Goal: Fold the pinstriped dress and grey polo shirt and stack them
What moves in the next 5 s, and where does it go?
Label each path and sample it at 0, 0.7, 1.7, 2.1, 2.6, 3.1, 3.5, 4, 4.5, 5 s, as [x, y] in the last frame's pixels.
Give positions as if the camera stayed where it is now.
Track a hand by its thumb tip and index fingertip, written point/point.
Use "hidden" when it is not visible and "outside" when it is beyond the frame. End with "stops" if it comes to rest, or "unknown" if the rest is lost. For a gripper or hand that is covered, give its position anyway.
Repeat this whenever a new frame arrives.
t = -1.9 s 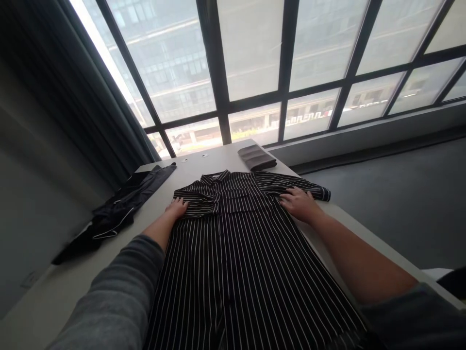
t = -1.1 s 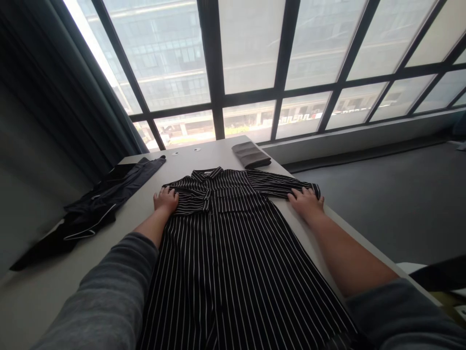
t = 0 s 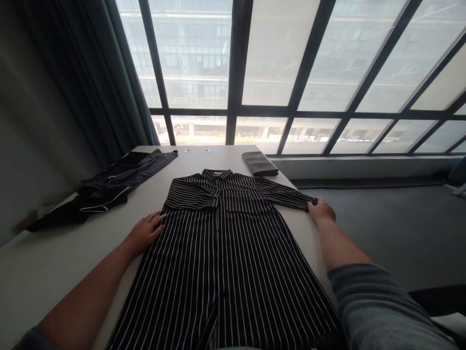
left hand: [163, 225]/[165, 215] [163, 226]/[166, 217] [163, 230]/[166, 218] [163, 231]/[167, 218] [163, 231]/[167, 218] [163, 231]/[166, 219] [163, 231]/[167, 219] [163, 231]/[166, 219] [159, 245]/[163, 231] [151, 300]/[160, 269]
right hand: [310, 203]/[315, 200] [313, 191]/[315, 185] [214, 206]/[211, 197] [214, 212]/[212, 201] [223, 204]/[219, 202] [215, 199]/[213, 193] [237, 188]/[239, 180] [251, 190]/[256, 185] [266, 210]/[267, 197] [284, 269]/[276, 246]

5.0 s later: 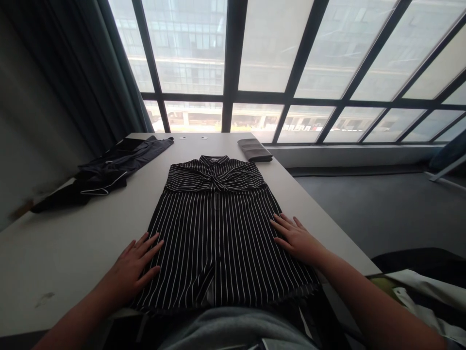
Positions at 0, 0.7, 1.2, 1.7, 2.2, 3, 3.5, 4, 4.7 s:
black pinstriped shirt dress: [217, 217] [217, 217] [217, 217] [217, 217] [217, 217] [216, 220] [216, 219] [229, 216] [229, 214]
left hand: [157, 266]/[163, 241] [173, 310]/[189, 283] [193, 303]/[192, 287] [191, 307]/[214, 290] [149, 281]/[154, 262] [126, 285]/[128, 288] [131, 272]/[142, 263] [208, 286]/[218, 277] [194, 272]/[207, 259]
right hand: [274, 238]/[267, 221] [256, 260]/[241, 245] [251, 260]/[236, 248] [234, 276]/[215, 256] [216, 239]/[209, 232] [161, 187]/[166, 183] [165, 174]/[170, 171] [212, 180]/[214, 177] [201, 182]/[204, 175]

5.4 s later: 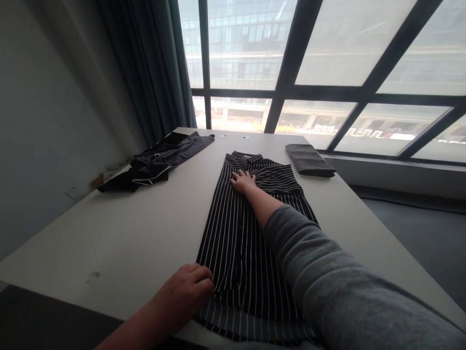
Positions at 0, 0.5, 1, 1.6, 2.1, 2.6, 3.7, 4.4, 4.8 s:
black pinstriped shirt dress: [253, 224] [254, 224] [264, 227] [265, 229] [265, 231] [265, 231] [263, 226] [258, 222] [257, 223]
left hand: [207, 287]/[210, 296] [201, 296]/[205, 298] [184, 309]/[189, 304] [179, 304]/[182, 303] [227, 279]/[230, 264] [236, 293]/[247, 264] [352, 317]/[369, 323] [349, 313]/[348, 305] [344, 304]/[338, 299]
right hand: [229, 178]/[233, 172] [259, 172]/[264, 168] unknown

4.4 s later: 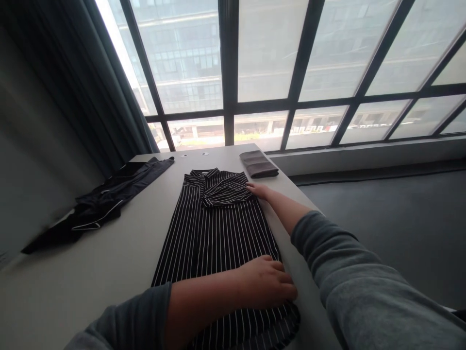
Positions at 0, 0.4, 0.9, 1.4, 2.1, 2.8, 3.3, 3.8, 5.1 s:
black pinstriped shirt dress: [221, 235] [219, 236] [206, 236] [206, 235] [203, 237] [201, 241] stops
left hand: [287, 302]/[286, 295] [276, 297]/[272, 293] [211, 310]/[207, 312] [208, 324]/[204, 323] [200, 338]/[193, 339] [186, 266]/[186, 272] [190, 271]/[187, 276] [201, 312]/[204, 310] [187, 267]/[193, 253]
right hand: [246, 187]/[245, 185] [239, 178]/[238, 180] [204, 187]/[205, 182] [208, 193]/[209, 187] [203, 201]/[200, 196] [203, 255]/[202, 248] [201, 253]/[196, 254] [200, 222]/[200, 209] [194, 298]/[193, 261]

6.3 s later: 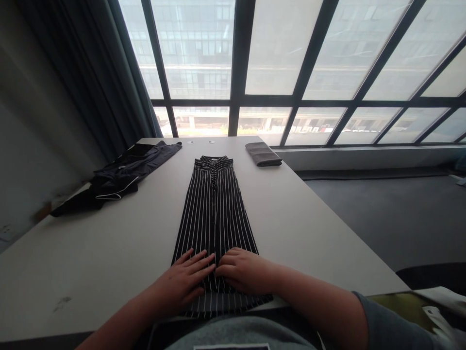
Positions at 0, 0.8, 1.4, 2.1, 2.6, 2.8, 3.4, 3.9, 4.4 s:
left hand: [198, 291]/[217, 268] [163, 284]/[179, 278] [167, 278]/[181, 273] [174, 296]/[190, 294] [179, 241]/[185, 238] [187, 218]/[187, 221] [192, 214]/[190, 213] stops
right hand: [226, 280]/[218, 277] [268, 283]/[249, 276] [264, 273]/[244, 261] [270, 283]/[261, 281] [257, 221]/[255, 222] [247, 208]/[246, 208] [245, 207]/[241, 206] [248, 206]/[251, 206] [249, 208]/[246, 207]

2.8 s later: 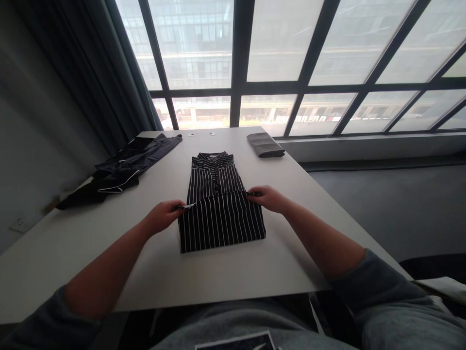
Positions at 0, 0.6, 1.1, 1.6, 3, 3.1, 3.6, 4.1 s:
black pinstriped shirt dress: [218, 202] [219, 204] [218, 201] [218, 203] [219, 211] [219, 212] [219, 217] [221, 218]
left hand: [186, 210]/[187, 213] [192, 206]/[190, 205] [186, 205]/[184, 203] [188, 205]/[187, 205] [197, 167]/[198, 163] [198, 166]/[198, 162] [197, 158]/[196, 156] [208, 157]/[203, 156]
right hand: [247, 199]/[246, 200] [245, 199]/[241, 198] [248, 197]/[251, 198] [249, 200]/[246, 199] [231, 165]/[229, 162] [230, 165]/[229, 161] [229, 159]/[228, 156] [222, 159]/[224, 155]

